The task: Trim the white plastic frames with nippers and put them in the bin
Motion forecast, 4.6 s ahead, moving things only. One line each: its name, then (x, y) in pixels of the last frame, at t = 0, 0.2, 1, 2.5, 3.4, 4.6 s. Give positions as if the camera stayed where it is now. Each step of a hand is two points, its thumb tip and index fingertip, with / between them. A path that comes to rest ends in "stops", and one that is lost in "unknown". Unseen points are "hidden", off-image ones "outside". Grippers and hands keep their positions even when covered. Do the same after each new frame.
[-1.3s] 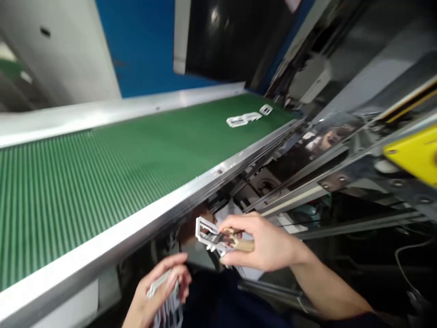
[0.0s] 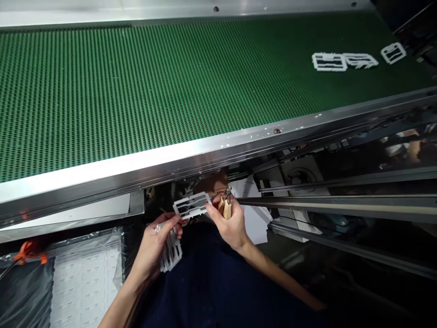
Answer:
nippers with tan handles: (227, 204) (221, 208) (203, 219) (205, 238) (213, 223) (210, 228)
white plastic frame: (192, 205) (203, 237) (196, 251) hidden (182, 264) (172, 260)
bunch of white plastic frames: (169, 248) (157, 241) (165, 237) hidden (163, 250) hidden
left hand: (180, 214)/(181, 216) (182, 213)/(181, 209) (189, 227)/(185, 236) unknown
right hand: (209, 208)/(215, 205) (212, 222)/(214, 218) (194, 238)/(196, 228) (210, 239)/(212, 230) (218, 229)/(227, 229) (213, 228)/(214, 224)

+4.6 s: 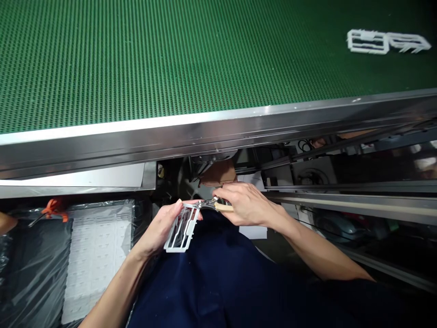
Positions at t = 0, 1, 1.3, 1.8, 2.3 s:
nippers with tan handles: (220, 205) (212, 195) (194, 188) (137, 179) (89, 171)
white plastic frame: (182, 228) (188, 213) (167, 233) (141, 256) (122, 282)
bunch of white plastic frames: hidden (184, 216) (166, 235) (141, 258) (122, 284)
left hand: (185, 199)/(200, 204) (203, 219)/(196, 196) (171, 202)/(175, 199) (141, 232)/(144, 235) (115, 265)/(117, 267)
right hand: (222, 206)/(223, 203) (204, 201)/(203, 197) (186, 194)/(190, 188) unknown

